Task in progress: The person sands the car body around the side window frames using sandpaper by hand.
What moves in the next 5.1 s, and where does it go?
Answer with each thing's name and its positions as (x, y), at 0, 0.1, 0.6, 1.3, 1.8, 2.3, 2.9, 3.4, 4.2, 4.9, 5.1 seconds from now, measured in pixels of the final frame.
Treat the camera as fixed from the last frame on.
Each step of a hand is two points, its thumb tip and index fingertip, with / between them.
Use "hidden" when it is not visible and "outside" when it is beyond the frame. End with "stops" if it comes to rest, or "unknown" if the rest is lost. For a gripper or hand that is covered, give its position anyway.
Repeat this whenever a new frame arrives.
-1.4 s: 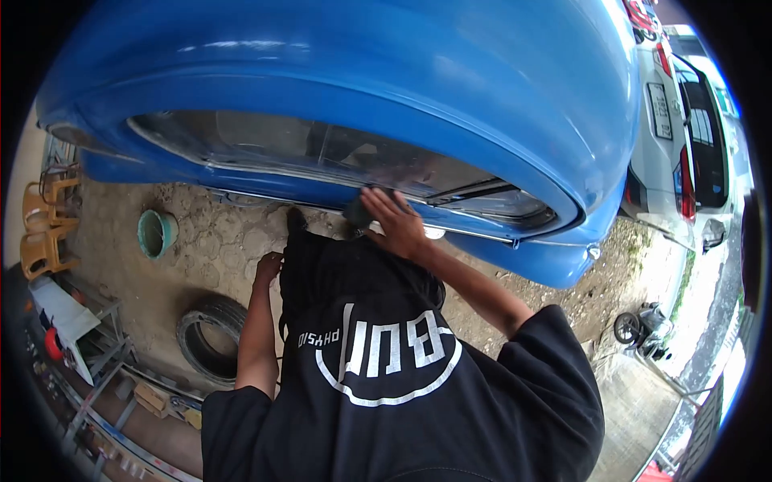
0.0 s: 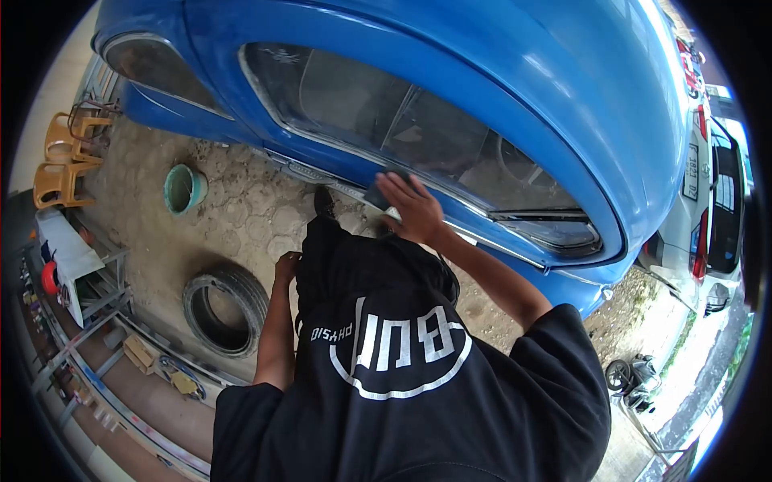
dark grey sandpaper sheet: (382, 194) (348, 169) (280, 157) (305, 161) (299, 163) (287, 157) (292, 161) (332, 170) (262, 156) (250, 144) (247, 141)
left hand: (299, 257)/(302, 253) (292, 255)/(294, 252) (266, 262)/(271, 262) (245, 226)/(251, 227) (251, 234)/(256, 235) (255, 233)/(259, 235) (263, 261)/(265, 253) (226, 233)/(230, 235) (181, 207)/(186, 209) (184, 178)/(188, 179) (185, 162)/(187, 166)
right hand: (382, 216)/(377, 180) (341, 204)/(334, 168) (292, 176)/(288, 144) (304, 181)/(308, 144) (304, 180)/(306, 145) (296, 177)/(293, 143) (305, 174)/(301, 143) (305, 184)/(347, 156) (257, 153)/(270, 148) (285, 143)/(282, 115) (282, 144)/(281, 123)

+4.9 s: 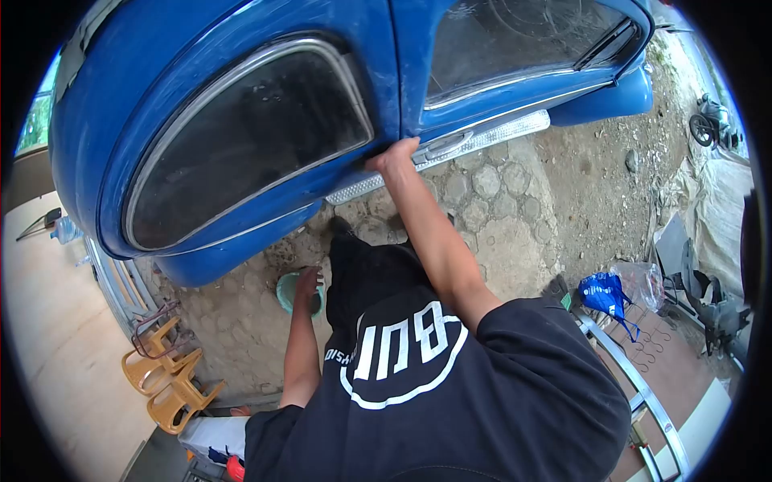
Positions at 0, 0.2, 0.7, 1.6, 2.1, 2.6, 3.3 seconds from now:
dark grey sandpaper sheet: (378, 165) (372, 165) (357, 166) (336, 186) (327, 205) (312, 206) (312, 203)
left hand: (317, 268)/(320, 267) (305, 255)/(308, 257) (278, 251)/(285, 253) (285, 199)/(307, 201) (313, 204)/(313, 210) (302, 198)/(297, 208) (301, 198)/(297, 203)
right hand: (415, 133)/(381, 120) (413, 136)/(382, 129) (385, 151)/(355, 133) (342, 174)/(334, 178) (328, 193)/(339, 191) (314, 195)/(330, 189) (313, 193)/(332, 189)

